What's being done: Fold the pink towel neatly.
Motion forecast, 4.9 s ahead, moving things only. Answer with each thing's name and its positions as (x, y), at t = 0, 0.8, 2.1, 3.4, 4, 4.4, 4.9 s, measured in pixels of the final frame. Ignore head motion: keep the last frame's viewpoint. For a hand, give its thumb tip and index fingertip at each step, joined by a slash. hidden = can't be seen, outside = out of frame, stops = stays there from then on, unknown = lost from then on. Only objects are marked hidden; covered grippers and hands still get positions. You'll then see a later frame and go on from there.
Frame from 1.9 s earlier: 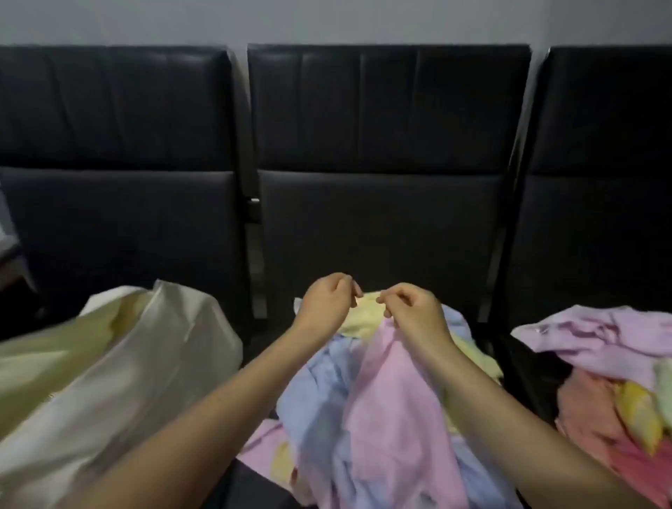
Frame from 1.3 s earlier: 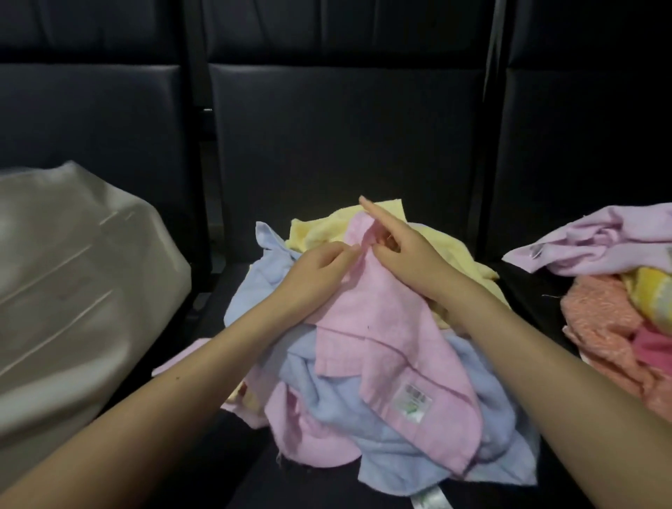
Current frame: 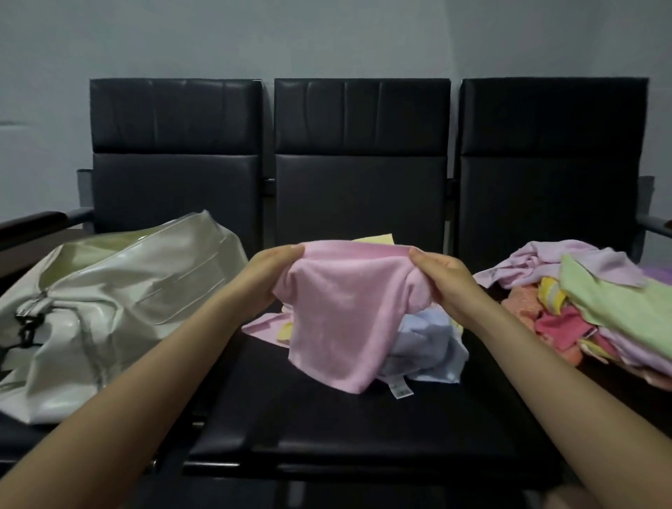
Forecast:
small pink towel: (349, 306) (359, 341) (357, 340) (360, 370) (352, 372) stops
left hand: (305, 248)/(320, 258) (312, 267)/(314, 269) (341, 403)/(337, 398) (307, 374)/(289, 391) (307, 335)/(290, 348) (323, 342)/(306, 353) (319, 338)/(295, 346)
right hand: (408, 251)/(395, 263) (418, 274)/(421, 288) (362, 410)/(362, 405) (407, 379)/(416, 399) (411, 337)/(424, 349) (413, 357)/(435, 361) (426, 355)/(436, 370)

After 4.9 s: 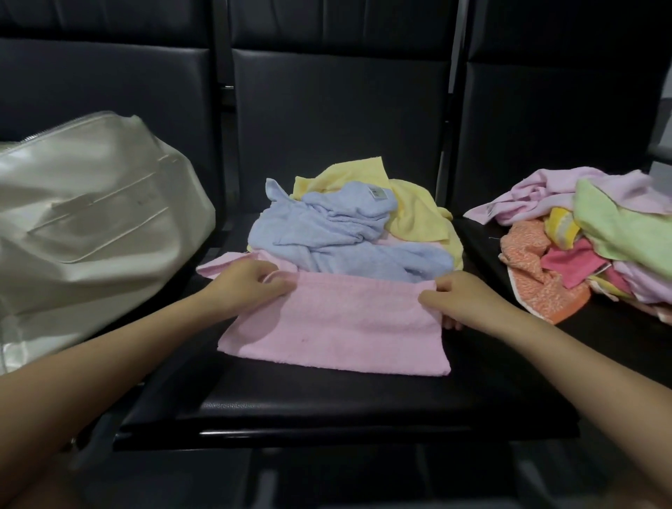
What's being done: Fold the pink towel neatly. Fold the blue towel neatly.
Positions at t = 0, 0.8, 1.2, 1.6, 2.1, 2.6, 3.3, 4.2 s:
small pink towel: (338, 322) (332, 327) (324, 346) (306, 354) (303, 347) (253, 351) (243, 342) (321, 221)
left hand: (293, 279)/(262, 289) (275, 285)/(266, 289) (253, 301)/(259, 293) (300, 314)/(299, 303) (297, 327)/(294, 306) (259, 296)/(269, 312) (233, 308)/(232, 302) (311, 201)/(320, 215)
right hand: (422, 297)/(434, 313) (403, 295)/(398, 292) (389, 296)/(386, 296) (333, 308)/(331, 316) (325, 328)/(351, 333) (269, 307)/(262, 319) (257, 330)/(289, 326) (339, 228)/(336, 231)

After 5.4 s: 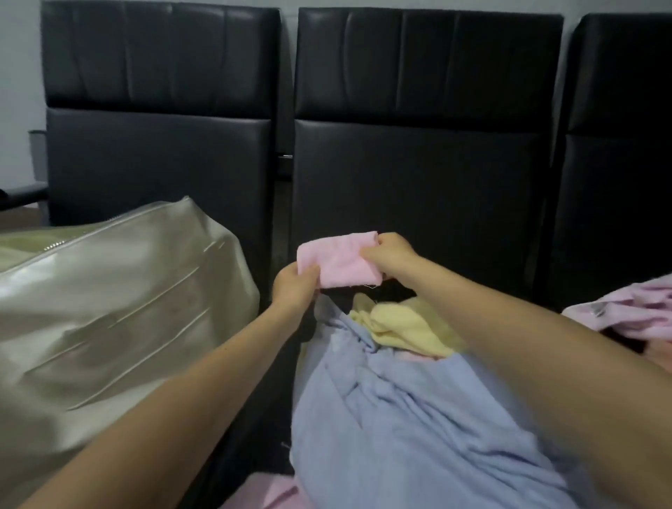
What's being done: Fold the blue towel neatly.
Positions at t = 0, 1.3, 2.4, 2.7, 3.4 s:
small pink towel: (339, 260) (334, 302) stops
light blue towel: (410, 425) (452, 458) (481, 446) (478, 394) outside
left hand: (315, 269)/(320, 272) (312, 305)/(327, 311) (429, 405)/(395, 398) (330, 259)/(368, 265) unknown
right hand: (364, 250)/(363, 250) (535, 320)/(532, 331) (602, 289)/(542, 304) outside/(658, 263) unknown

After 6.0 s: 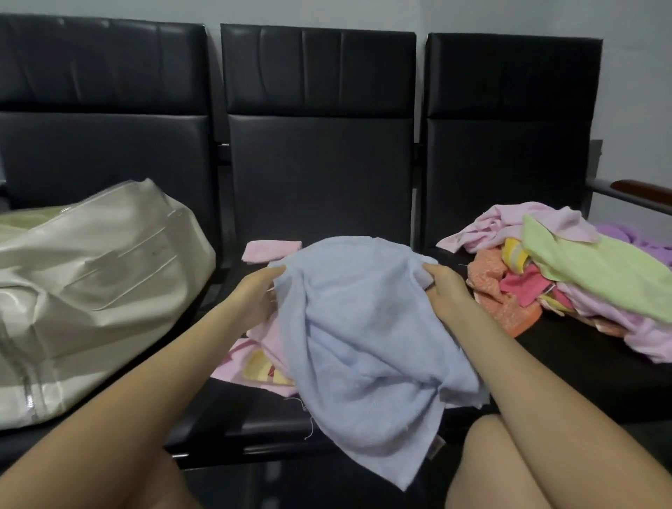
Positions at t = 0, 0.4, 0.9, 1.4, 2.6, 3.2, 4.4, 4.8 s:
light blue towel: (368, 341) (366, 341) (371, 341) (359, 312) (365, 311) (363, 315) (365, 285) (358, 279)
left hand: (285, 266)/(291, 270) (274, 294)/(278, 296) (314, 328)/(309, 344) (269, 250)/(267, 271) (265, 255)/(274, 266) (294, 278)/(277, 279) (320, 281)/(320, 297) (298, 267)/(293, 283)
right hand: (422, 263)/(417, 259) (407, 321)/(414, 317) (423, 311)/(417, 314) (440, 269)/(436, 270) (454, 277)/(457, 279) (429, 273)/(435, 288) (401, 310)/(409, 324) (435, 265)/(433, 277)

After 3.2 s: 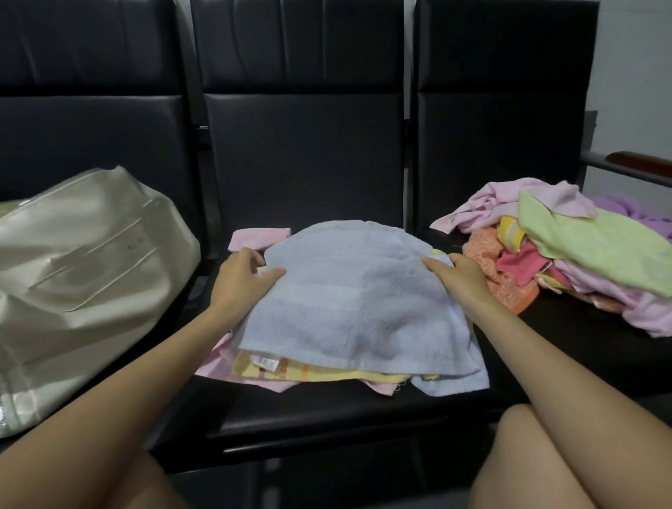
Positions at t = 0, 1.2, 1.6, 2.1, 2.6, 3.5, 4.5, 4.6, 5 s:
light blue towel: (357, 302) (357, 271) (350, 266) (345, 266) (360, 300) (349, 318) (361, 318) (361, 298) (335, 186)
left hand: (283, 267)/(265, 269) (309, 269)/(310, 286) (287, 256)/(281, 273) (285, 248)/(290, 258) (288, 278)/(295, 294) (272, 248)/(281, 259) (286, 237)/(275, 257) (280, 204)/(274, 223) outside/(209, 3)
right hand: (425, 256)/(430, 271) (396, 297)/(405, 311) (430, 248)/(428, 260) (404, 232)/(402, 241) (426, 264)/(427, 276) (403, 233)/(406, 245) (423, 232)/(419, 235) (426, 195)/(428, 202) outside

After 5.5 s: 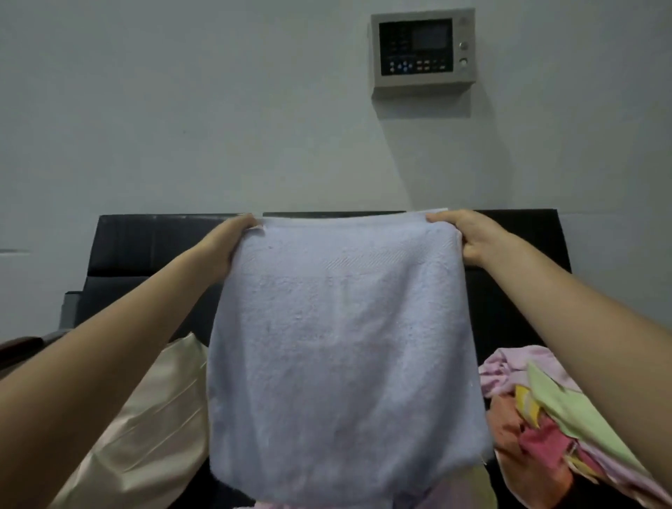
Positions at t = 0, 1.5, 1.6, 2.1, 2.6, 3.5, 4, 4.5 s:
light blue towel: (346, 357) (369, 505) (363, 500) (369, 494) (367, 504) (361, 478) (366, 468) (365, 474)
left hand: (263, 229)/(265, 238) (358, 443)/(365, 441) (379, 485)/(384, 475) outside outside outside (343, 502)/(315, 503) (290, 486)/outside
right hand: (425, 221)/(421, 221) (435, 435)/(435, 427) (435, 443)/(438, 438) outside outside/(464, 491) outside (409, 479)/(409, 486) (452, 472)/(434, 471)

